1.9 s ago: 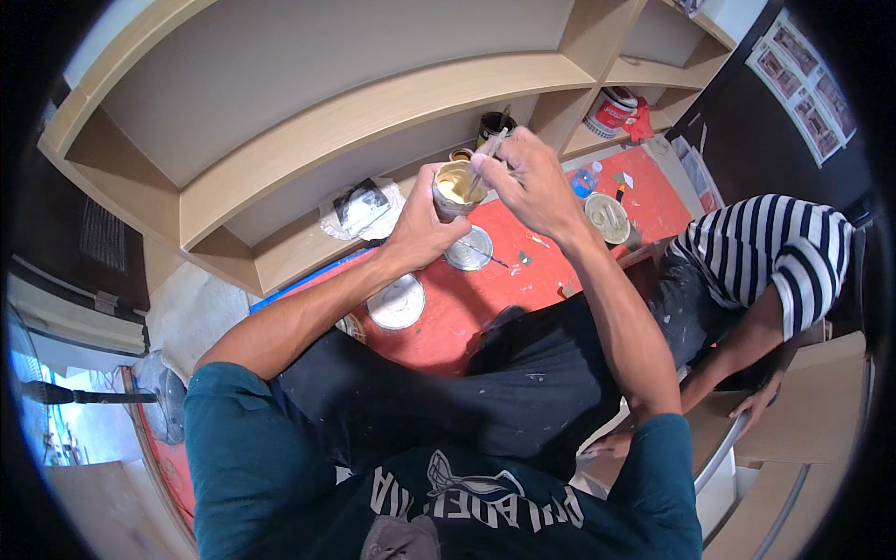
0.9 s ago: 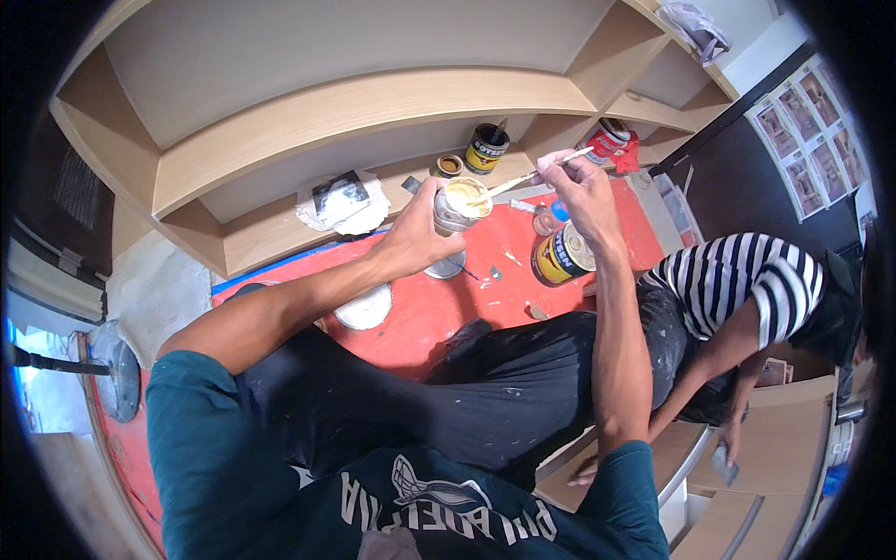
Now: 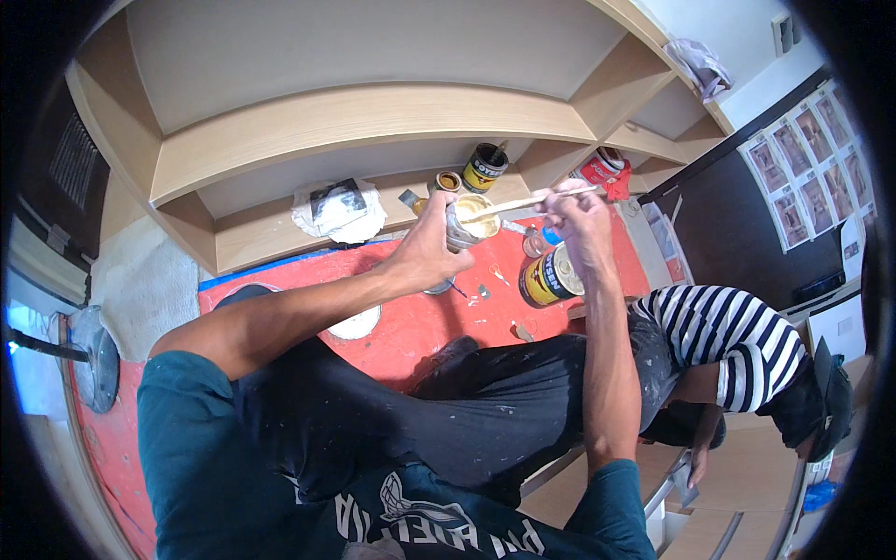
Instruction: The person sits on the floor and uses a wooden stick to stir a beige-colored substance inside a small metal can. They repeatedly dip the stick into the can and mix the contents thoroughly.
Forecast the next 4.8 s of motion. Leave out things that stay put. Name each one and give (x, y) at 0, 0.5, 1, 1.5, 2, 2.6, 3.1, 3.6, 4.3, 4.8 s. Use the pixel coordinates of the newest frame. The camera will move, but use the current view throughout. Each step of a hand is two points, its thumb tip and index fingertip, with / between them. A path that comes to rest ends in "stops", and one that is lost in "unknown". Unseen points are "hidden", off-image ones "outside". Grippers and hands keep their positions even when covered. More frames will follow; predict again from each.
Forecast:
small can of beige paste: (472, 221) (468, 220) (473, 228) (474, 228) (472, 228) (480, 228) (475, 228) (452, 215) (402, 219) (409, 219)
wooden stirring stick: (529, 202) (545, 205) (537, 207) (512, 212) (545, 210) (549, 209) (551, 207) (538, 174) (370, 226) (388, 225)
paintbrush with stained blue handle: (498, 150) (498, 150) (498, 150) (498, 150) (498, 150) (498, 150) (498, 150) (498, 150) (498, 150) (503, 197)
left hand: (466, 251)/(457, 200) (465, 253)/(455, 203) (466, 259)/(458, 208) (469, 259)/(460, 208) (464, 255)/(456, 206) (480, 259)/(463, 207) (484, 258)/(460, 203) (471, 243)/(455, 203) (419, 243)/(408, 204) (421, 237)/(410, 210)
right hand: (552, 196)/(558, 188) (568, 202)/(573, 192) (555, 196)/(553, 195) (525, 207)/(532, 195) (567, 205)/(575, 194) (572, 206)/(577, 196) (574, 197)/(577, 195) (561, 159)/(559, 160) (490, 200)/(509, 190) (470, 171)/(510, 165)

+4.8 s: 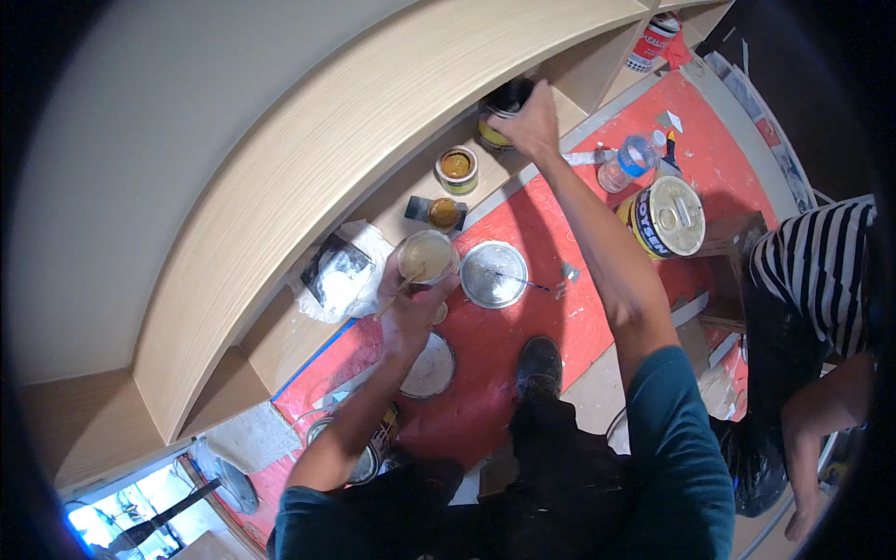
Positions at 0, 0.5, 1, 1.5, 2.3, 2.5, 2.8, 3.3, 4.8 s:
small can of beige paste: (426, 260) (478, 266) (500, 273) (541, 274) (562, 269) (563, 268) (560, 267) (533, 225) (546, 208)
wooden stirring stick: (402, 287) (461, 281) (471, 290) (519, 279) (537, 268) (538, 266) (534, 267) (508, 228) (519, 210)
medium black and yellow can of dark tint: (503, 115) (552, 213) stops
paintbrush with stained blue handle: (550, 157) (579, 216) (546, 204) (551, 206) (565, 209) (569, 207) (570, 209) (608, 207) (618, 194)
left hand: (454, 280)/(423, 244) (504, 284)/(475, 247) (525, 288)/(494, 247) (554, 294)/(541, 254) (574, 291)/(563, 252) (575, 289)/(563, 248) (572, 289)/(561, 252) (544, 244)/(531, 210) (558, 229)/(540, 192)
right hand: (485, 119)/(536, 81) (541, 225)/(607, 185) (544, 230)/(556, 204) (547, 216)/(543, 200) (579, 228)/(568, 210) (578, 219)/(571, 210) (583, 201)/(583, 198) (652, 211)/(647, 204) (681, 213)/(679, 195)

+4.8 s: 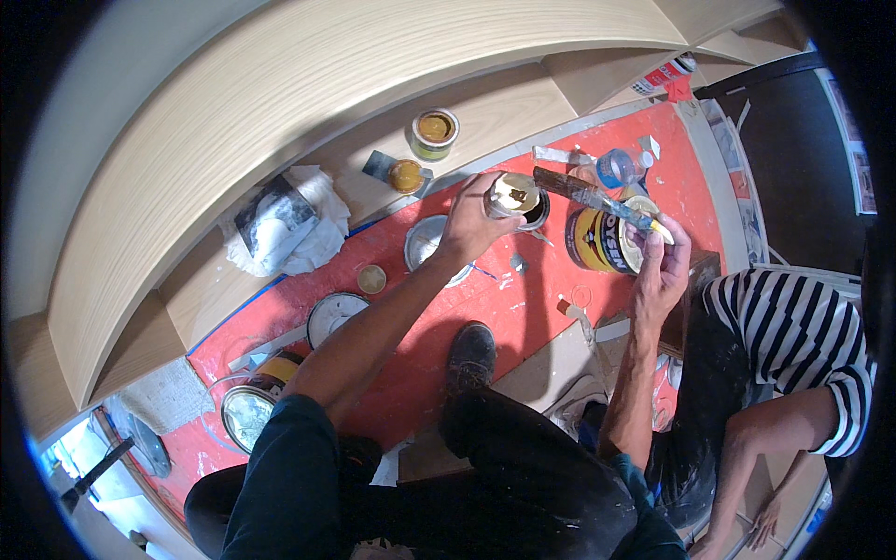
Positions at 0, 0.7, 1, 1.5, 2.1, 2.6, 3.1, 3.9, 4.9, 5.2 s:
small can of beige paste: (511, 196) (516, 199) (514, 200) (517, 201) (527, 206) (528, 209) (531, 206) (524, 209) (538, 211) (531, 217)
paintbrush with stained blue handle: (602, 202) (588, 197) (587, 193) (587, 193) (598, 201) (618, 198) (596, 200) (632, 187) (604, 205) (615, 206)
left hand: (519, 220)/(509, 179) (526, 227)/(518, 184) (525, 228)/(518, 186) (526, 229)/(522, 185) (533, 230)/(529, 185) (531, 231)/(526, 185) (540, 233)/(534, 187) (530, 235)/(522, 189) (546, 238)/(544, 188) (539, 243)/(536, 193)
right hand: (655, 235)/(657, 219) (639, 208)/(639, 199) (635, 201)/(642, 197) (632, 191)/(637, 179) (642, 197)/(646, 187) (657, 198)/(662, 186) (642, 194)/(637, 191) (684, 197)/(680, 192) (656, 177)/(650, 191) (658, 177)/(654, 194)

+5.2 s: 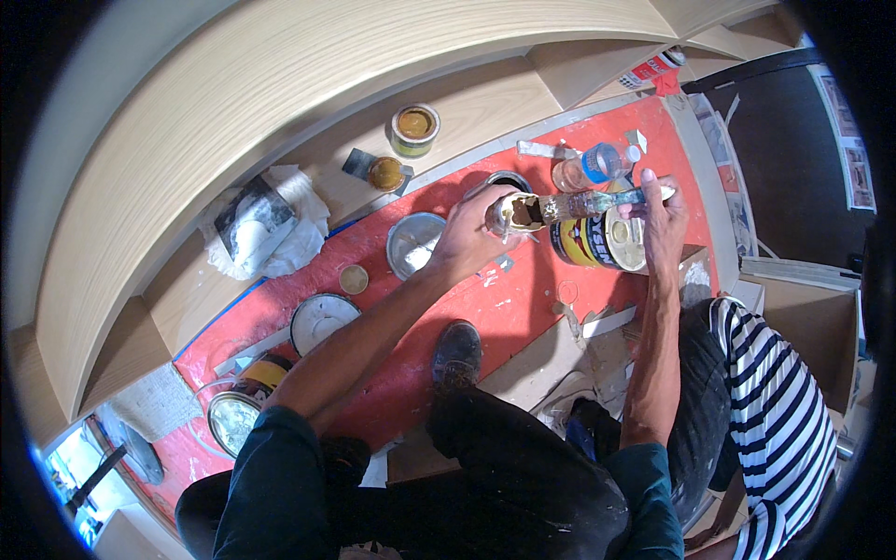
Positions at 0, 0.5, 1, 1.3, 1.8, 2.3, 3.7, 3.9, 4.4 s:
small can of beige paste: (515, 214) (510, 216) (503, 215) (446, 229) (377, 286) (297, 418) (316, 411) (316, 415) (307, 415)
wooden stirring stick: hidden (476, 225) (475, 234) (421, 251) (387, 317) (323, 459) (339, 450) (335, 452) (310, 457)
paintbrush with stained blue handle: (602, 202) (595, 199) (604, 198) (537, 194) hidden hidden hidden hidden hidden
left hand: (523, 240)/(520, 190) (518, 242)/(511, 193) (510, 247)/(502, 194) (462, 258)/(443, 207) (426, 323)/(396, 247) (330, 437)/(272, 398) (335, 432)/(295, 390) (335, 434)/(289, 392) (337, 439)/(280, 387)
right hand: (646, 172)/(643, 190) (644, 194)/(639, 185) (643, 190)/(644, 187) (558, 185)/(563, 181) (382, 351)/(374, 328) (319, 467)/(314, 445) (325, 458)/(328, 443) (319, 465)/(323, 448) (305, 475)/(310, 450)

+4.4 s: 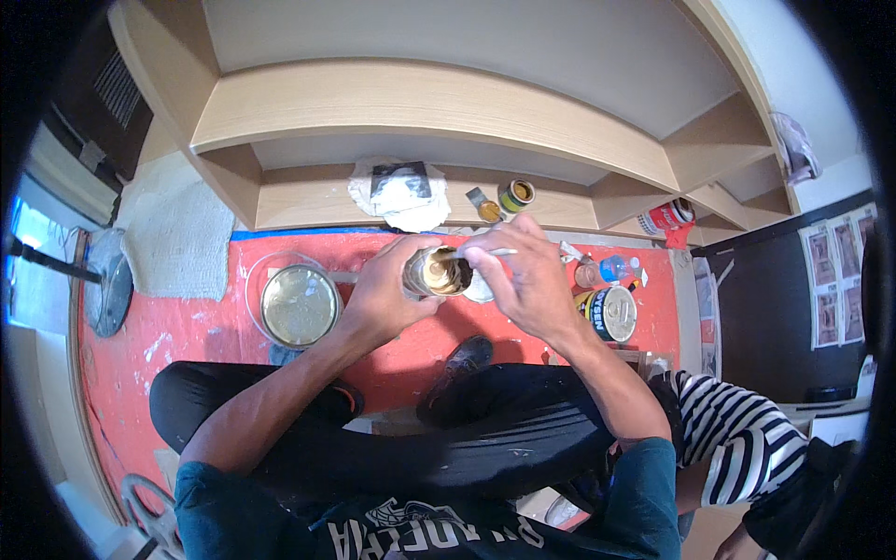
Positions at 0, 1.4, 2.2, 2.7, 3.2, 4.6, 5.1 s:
wooden stirring stick: (479, 253) (498, 255) (493, 249) (485, 258) (490, 264) (477, 264) (485, 260)
left hand: (439, 301)/(435, 245) (444, 289)/(439, 237) (445, 294)/(444, 240) (432, 303)/(439, 258) (430, 296)/(437, 254) (462, 311)/(456, 264) (443, 303)/(447, 254)
right hand: (470, 261)/(469, 259) (496, 254)/(494, 253) (478, 255)/(474, 254) (485, 259)/(481, 262) (492, 252)/(492, 260) (467, 259)/(473, 259) (474, 259)/(474, 259)

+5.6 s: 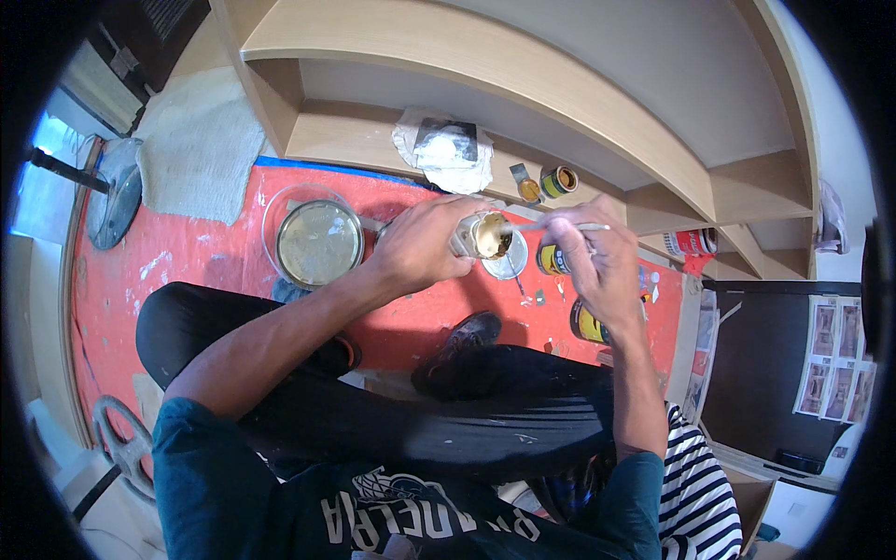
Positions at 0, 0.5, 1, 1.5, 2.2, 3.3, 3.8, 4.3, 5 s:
small can of beige paste: (482, 235) (478, 235) (482, 237) (480, 233) (476, 231) (476, 223) (476, 227) (475, 231) (477, 215)
wooden stirring stick: (550, 227) (548, 224) (530, 225) (538, 231) (537, 235) (545, 216) (540, 221) (536, 231) (570, 196)
left hand: (466, 258)/(484, 211) (463, 253)/(477, 210) (475, 263)/(483, 212) (469, 257)/(482, 210) (465, 255)/(478, 204) (466, 250)/(475, 201) (467, 252)/(477, 203) (463, 254)/(473, 204) (482, 249)/(478, 191)
right hand: (549, 227)/(546, 230) (554, 221)/(550, 226) (524, 227)/(522, 228) (534, 228)/(530, 230) (550, 222)/(543, 227) (546, 220)/(539, 221) (541, 218)/(540, 226) (543, 221)/(543, 223) (591, 196)/(577, 198)

